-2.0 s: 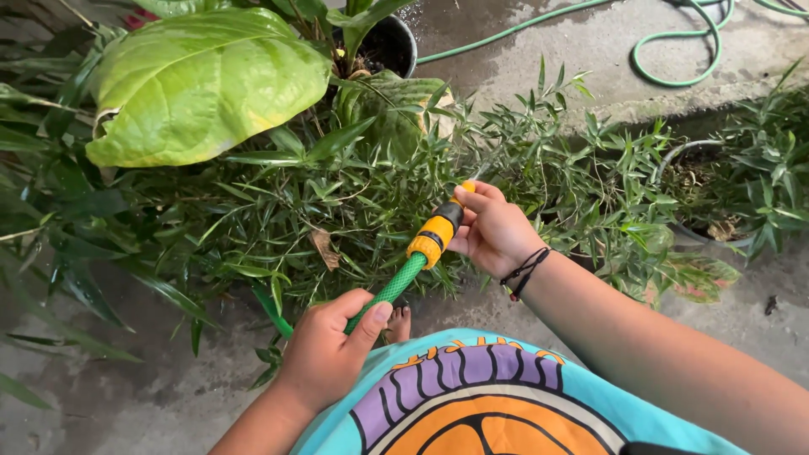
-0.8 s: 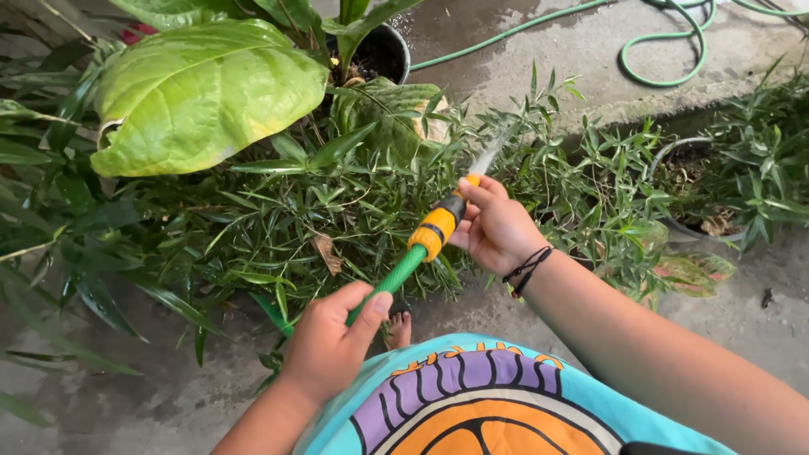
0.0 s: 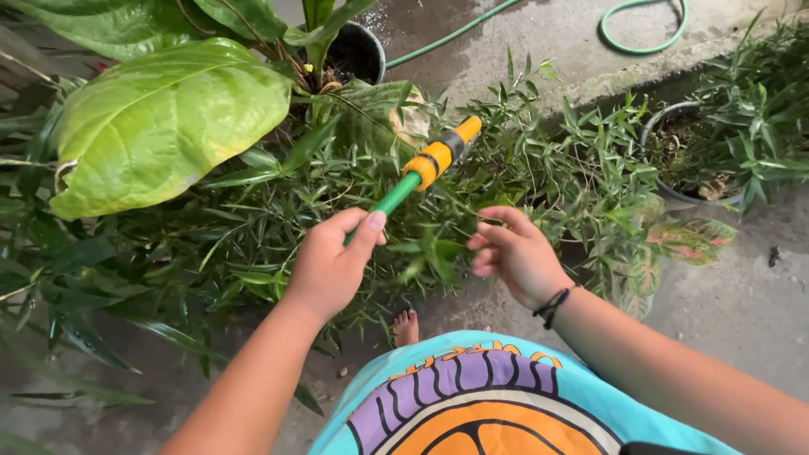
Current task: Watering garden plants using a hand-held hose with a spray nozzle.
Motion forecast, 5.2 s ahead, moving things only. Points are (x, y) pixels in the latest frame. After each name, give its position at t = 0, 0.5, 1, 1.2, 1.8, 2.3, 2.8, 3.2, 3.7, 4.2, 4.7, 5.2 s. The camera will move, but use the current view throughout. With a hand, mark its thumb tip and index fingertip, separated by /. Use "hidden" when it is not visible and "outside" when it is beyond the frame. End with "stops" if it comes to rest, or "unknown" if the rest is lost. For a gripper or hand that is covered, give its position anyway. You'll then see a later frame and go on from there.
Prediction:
green garden hose with yellow spray nozzle: (441, 153) (458, 150) (462, 154) (465, 145) (474, 131) (489, 167) (487, 193) (477, 216) (472, 222) (471, 208) (485, 189) (481, 188)
left hand: (378, 221)/(377, 245) (400, 211)/(396, 235) (406, 217)/(399, 238) (411, 212)/(407, 230) (429, 204)/(415, 220) (442, 252)/(433, 256) (453, 285)/(439, 291) (474, 273)/(475, 295) (474, 242)/(482, 272) (476, 234)/(482, 260) (484, 244)/(484, 271) (480, 240)/(477, 266)
right hand: (486, 225)/(483, 214) (513, 240)/(512, 232) (590, 235)/(591, 227) (589, 235)/(591, 228) (559, 201)/(557, 196) (520, 140)/(503, 142) (507, 150)/(493, 156) (493, 158)/(471, 177) (482, 169)/(465, 190) (481, 149)/(466, 174) (500, 121)/(481, 147) (501, 121)/(482, 147)

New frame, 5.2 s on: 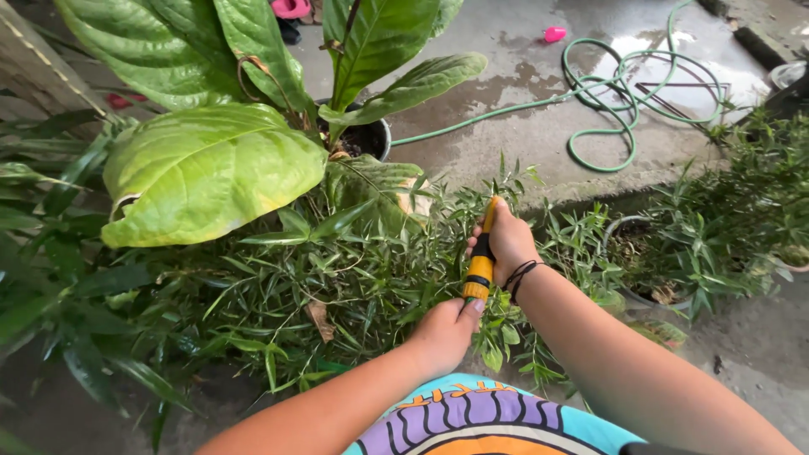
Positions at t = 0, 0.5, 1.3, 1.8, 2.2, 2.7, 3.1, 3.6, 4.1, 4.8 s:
green garden hose with yellow spray nozzle: (482, 255) (485, 253) (490, 248) (494, 259) (488, 266) (488, 273) (488, 273) (488, 275) (489, 275) (483, 272)
left hand: (480, 302)/(475, 328) (488, 302)/(479, 328) (486, 289)/(480, 311) (491, 290)/(482, 316) (490, 297)/(482, 325) (491, 302)/(486, 331) (492, 304)/(487, 333) (494, 307)/(488, 336) (493, 309)/(487, 337) (487, 307)/(481, 334)
right hand: (500, 198)/(482, 218) (495, 197)/(481, 218) (503, 196)/(488, 213) (498, 221)/(494, 225) (493, 229)/(488, 235) (496, 231)/(485, 240) (496, 232)/(485, 240) (495, 232)/(485, 241) (494, 231)/(485, 240) (489, 226)/(479, 234)

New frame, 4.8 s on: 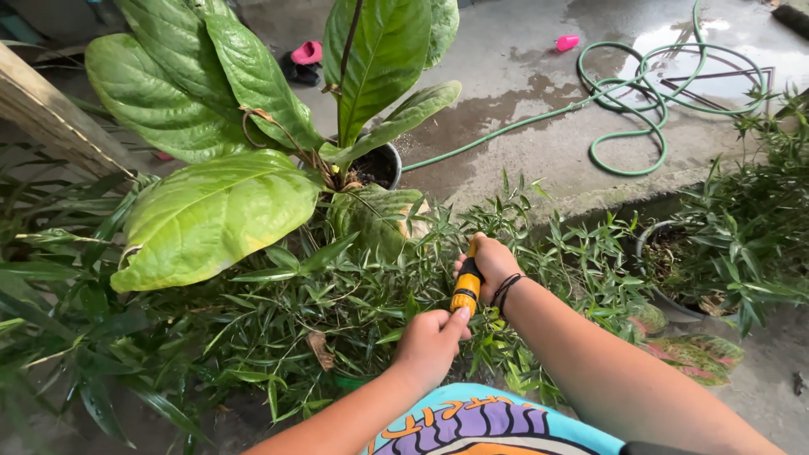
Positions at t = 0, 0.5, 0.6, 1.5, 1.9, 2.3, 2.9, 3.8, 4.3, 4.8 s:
green garden hose with yellow spray nozzle: (468, 278) (466, 275) (466, 275) (454, 257) (448, 256) (446, 252) (460, 251) (488, 272) (476, 273) (437, 274)
left hand: (465, 311)/(464, 339) (463, 310)/(461, 337) (462, 310)/(461, 336) (450, 298)/(452, 322) (444, 297)/(447, 319) (442, 295)/(446, 317) (456, 298)/(456, 317) (467, 305)/(457, 328) (454, 306)/(442, 328) (422, 311)/(420, 335)
right hand: (476, 234)/(468, 242) (476, 232)/(466, 238) (476, 232)/(467, 238) (464, 203)/(457, 213) (459, 202)/(452, 216) (455, 197)/(447, 214) (475, 189)/(466, 207) (535, 219)/(512, 235) (523, 227)/(502, 241) (466, 213)/(449, 232)

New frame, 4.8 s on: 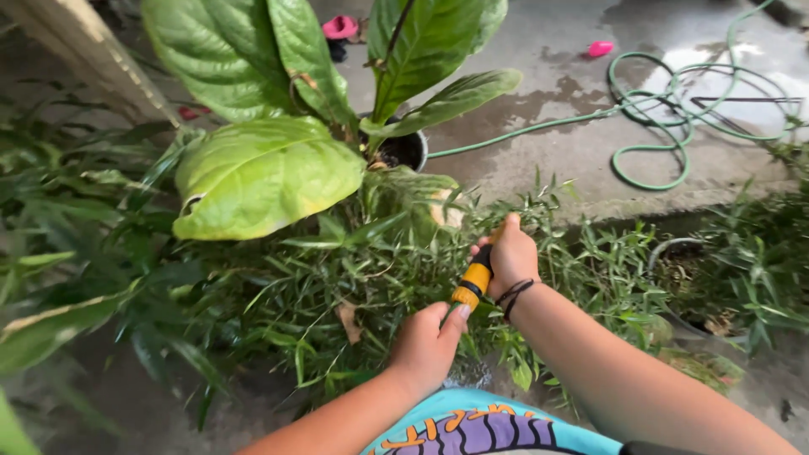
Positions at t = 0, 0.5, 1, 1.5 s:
green garden hose with yellow spray nozzle: (478, 273) (443, 274) (438, 277) (470, 273)
left hand: (465, 309)/(458, 333) (436, 315)/(432, 337) (433, 319)/(433, 341) (460, 311)/(462, 342)
right hand: (511, 215)/(491, 232) (468, 210)/(452, 231) (462, 213)/(446, 231) (492, 214)/(476, 230)

